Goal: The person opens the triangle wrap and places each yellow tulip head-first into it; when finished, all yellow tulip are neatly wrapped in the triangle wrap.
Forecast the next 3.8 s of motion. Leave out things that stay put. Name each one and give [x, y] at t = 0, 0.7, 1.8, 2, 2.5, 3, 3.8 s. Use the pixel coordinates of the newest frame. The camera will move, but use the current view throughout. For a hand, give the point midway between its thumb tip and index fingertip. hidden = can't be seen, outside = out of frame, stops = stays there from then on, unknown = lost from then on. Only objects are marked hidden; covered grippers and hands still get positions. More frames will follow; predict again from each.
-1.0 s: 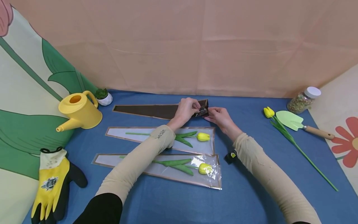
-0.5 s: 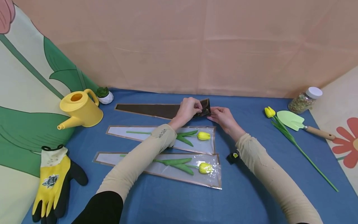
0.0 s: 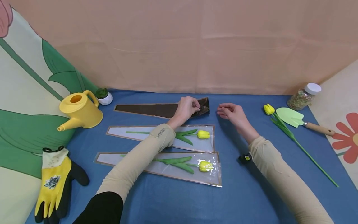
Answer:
yellow tulip with green stem: [291, 136] [291, 136] [292, 137] [292, 137] [290, 136] [287, 124] [288, 105]
right hand: [218, 107] [255, 120] [295, 143] [295, 144] [291, 140] [286, 130] [277, 111]

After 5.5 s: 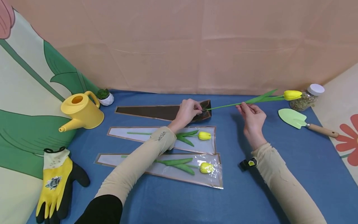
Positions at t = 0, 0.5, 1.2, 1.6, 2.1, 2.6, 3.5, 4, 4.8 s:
yellow tulip with green stem: [252, 101] [242, 105] [231, 107] [224, 108] [216, 109] [212, 110] [208, 111] stops
right hand: [240, 104] [232, 106] [223, 108] [218, 109] [210, 110] [207, 110] [205, 113] [208, 111] [233, 112]

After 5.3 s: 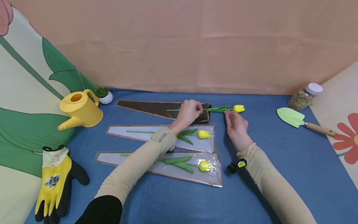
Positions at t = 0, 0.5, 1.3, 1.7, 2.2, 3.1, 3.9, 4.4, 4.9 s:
yellow tulip with green stem: [205, 110] [205, 109] [206, 109] [204, 109] [198, 108] [191, 107] [186, 106] stops
right hand: [229, 110] [230, 110] [228, 106] [225, 107] [217, 107] [211, 107] [205, 108] [204, 109] [210, 109]

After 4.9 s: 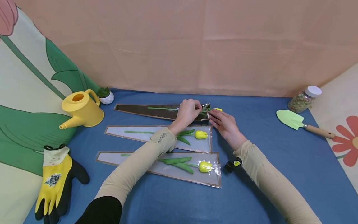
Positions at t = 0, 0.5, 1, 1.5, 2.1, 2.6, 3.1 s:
yellow tulip with green stem: [185, 110] [185, 110] [185, 110] [184, 110] [179, 110] [175, 111] [172, 110]
right hand: [211, 111] [222, 107] [223, 109] [219, 110] [215, 109] [210, 109] [208, 109]

